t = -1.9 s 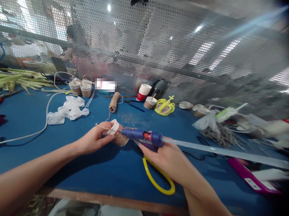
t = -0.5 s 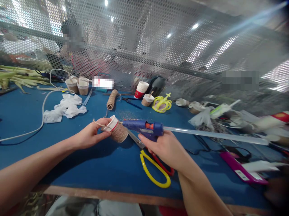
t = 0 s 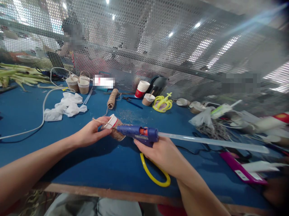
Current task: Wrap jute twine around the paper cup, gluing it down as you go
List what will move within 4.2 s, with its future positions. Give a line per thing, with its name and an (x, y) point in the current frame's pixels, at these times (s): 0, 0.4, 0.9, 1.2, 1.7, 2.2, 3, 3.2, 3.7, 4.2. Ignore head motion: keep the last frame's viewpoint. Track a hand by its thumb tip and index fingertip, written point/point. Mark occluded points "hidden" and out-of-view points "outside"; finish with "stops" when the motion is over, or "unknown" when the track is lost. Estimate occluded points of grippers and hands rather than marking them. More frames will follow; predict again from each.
blue hot glue gun: (141, 133) (147, 128) (148, 126) (148, 126) (143, 132) (148, 126) (148, 124) (148, 124) (150, 111) (137, 115)
left hand: (112, 130)/(119, 127) (112, 131)/(118, 124) (111, 131)/(119, 125) (111, 131)/(119, 126) (112, 130)/(119, 126) (111, 131)/(118, 123) (111, 131)/(118, 124) (111, 130)/(118, 124) (111, 129)/(117, 125) (111, 131)/(113, 131)
right hand: (138, 139)/(136, 142) (141, 133)/(143, 141) (141, 132)/(144, 140) (141, 132)/(143, 141) (139, 138)/(138, 143) (141, 133)/(147, 144) (141, 132)/(151, 144) (140, 131)/(150, 141) (143, 116)/(144, 119) (134, 112)/(136, 114)

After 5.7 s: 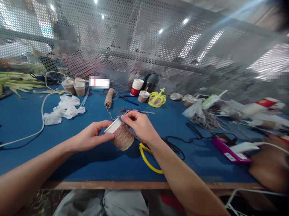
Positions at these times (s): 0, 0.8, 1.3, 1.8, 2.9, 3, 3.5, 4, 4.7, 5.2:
twine-wrapped paper cup: (121, 135) (121, 130) (117, 124) (115, 124) (121, 134) (123, 139) (125, 147) (130, 151) (121, 126) (114, 124)
blue hot glue gun: (133, 112) (133, 112) (133, 112) (133, 112) (133, 112) (133, 112) (133, 112) (133, 112) (136, 108) (138, 117)
loose jute twine strand: (122, 115) (121, 113) (107, 111) (106, 111) (107, 117) (109, 116) (122, 123) (101, 130) (107, 118) (97, 114)
left hand: (114, 135)/(118, 133) (113, 132)/(116, 130) (111, 128)/(112, 127) (113, 128)/(115, 124) (115, 137)/(117, 140) (116, 141)/(119, 143) (116, 146)/(121, 147) (117, 150)/(123, 152) (113, 129)/(116, 130) (110, 125)/(111, 128)
right hand: (121, 116)/(125, 121) (123, 114)/(121, 122) (120, 120)/(115, 119) (112, 133)/(114, 116) (122, 115)/(113, 120) (123, 113)/(113, 119) (122, 112)/(115, 115) (92, 120)/(92, 123) (137, 115)/(138, 110) (132, 125)/(134, 128)

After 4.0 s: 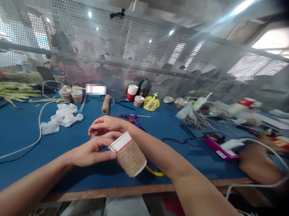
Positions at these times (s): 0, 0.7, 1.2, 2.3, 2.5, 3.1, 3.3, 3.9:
twine-wrapped paper cup: (129, 155) (119, 131) (112, 129) stops
blue hot glue gun: (131, 118) (132, 113) (134, 122) (130, 129) (129, 130) (132, 126) (132, 127) (133, 123)
loose jute twine strand: (99, 136) (105, 123) (95, 121) (96, 121) (96, 121) (98, 120) stops
left hand: (116, 154)/(122, 156) (111, 134)/(114, 136) (108, 131)/(109, 133) (107, 131)/(110, 132) (107, 131)/(110, 132) (107, 131)/(110, 133) stops
right hand: (90, 126)/(90, 130) (133, 119)/(134, 114) (130, 130)/(131, 132) (128, 134)/(129, 138) (128, 134)/(128, 137) (131, 132)/(127, 132) (131, 133)/(126, 133) (130, 129)/(129, 132)

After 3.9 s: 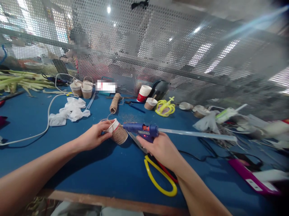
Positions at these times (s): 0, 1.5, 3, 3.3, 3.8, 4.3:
blue hot glue gun: (143, 130) (140, 135) (139, 136) (141, 133) (143, 127) (147, 116)
right hand: (138, 135)/(136, 138) (137, 141)/(133, 141) (135, 141)/(134, 143) (137, 139)/(135, 140) (137, 133)/(146, 144) (142, 120)/(143, 123)

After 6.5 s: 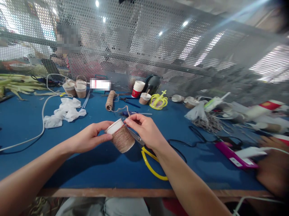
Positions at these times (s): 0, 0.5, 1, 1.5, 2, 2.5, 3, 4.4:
twine-wrapped paper cup: (121, 136) (120, 135) (119, 135) (119, 135) (118, 136) (116, 137) (115, 138) (116, 141)
loose jute twine strand: (127, 112) (130, 113) (129, 114) (128, 114) (127, 115) (123, 115) (120, 116) (120, 117)
left hand: (114, 136)/(120, 132) (114, 135)/(119, 133) (115, 136)/(122, 129) (115, 137)/(120, 133) (114, 139)/(118, 134) (113, 138)/(116, 137) (113, 139)/(115, 137) (111, 140)/(115, 140)
right hand: (125, 120)/(126, 122) (125, 119)/(126, 125) (124, 121)/(124, 124) (123, 122)/(123, 125) (122, 123)/(122, 126) (120, 126)/(121, 128) (119, 127)/(119, 129) (118, 127)/(118, 129)

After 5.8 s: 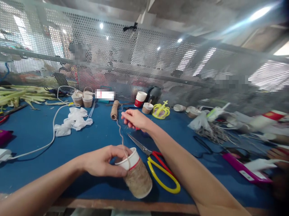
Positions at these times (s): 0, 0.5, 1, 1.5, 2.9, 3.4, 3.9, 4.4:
twine-wrapped paper cup: (136, 175) (140, 188) (130, 151) (126, 145) (122, 141) stops
blue hot glue gun: (138, 126) (138, 126) (136, 126) (142, 118) (147, 142) (147, 142) (148, 142) (149, 139)
loose jute twine strand: (122, 137) (98, 159) (95, 147) (94, 144) (98, 142) stops
left hand: (129, 175)/(127, 175) (133, 189)/(131, 189) (126, 155)/(128, 153) (123, 146)/(125, 144) (121, 142)/(123, 140) (120, 141)/(121, 142) stops
right hand: (119, 116)/(120, 121) (72, 158)/(73, 162) (133, 119)/(134, 119) (141, 128)/(141, 125) (143, 147)/(147, 154) (143, 148)/(149, 156) (143, 148)/(149, 156) (145, 146)/(153, 157)

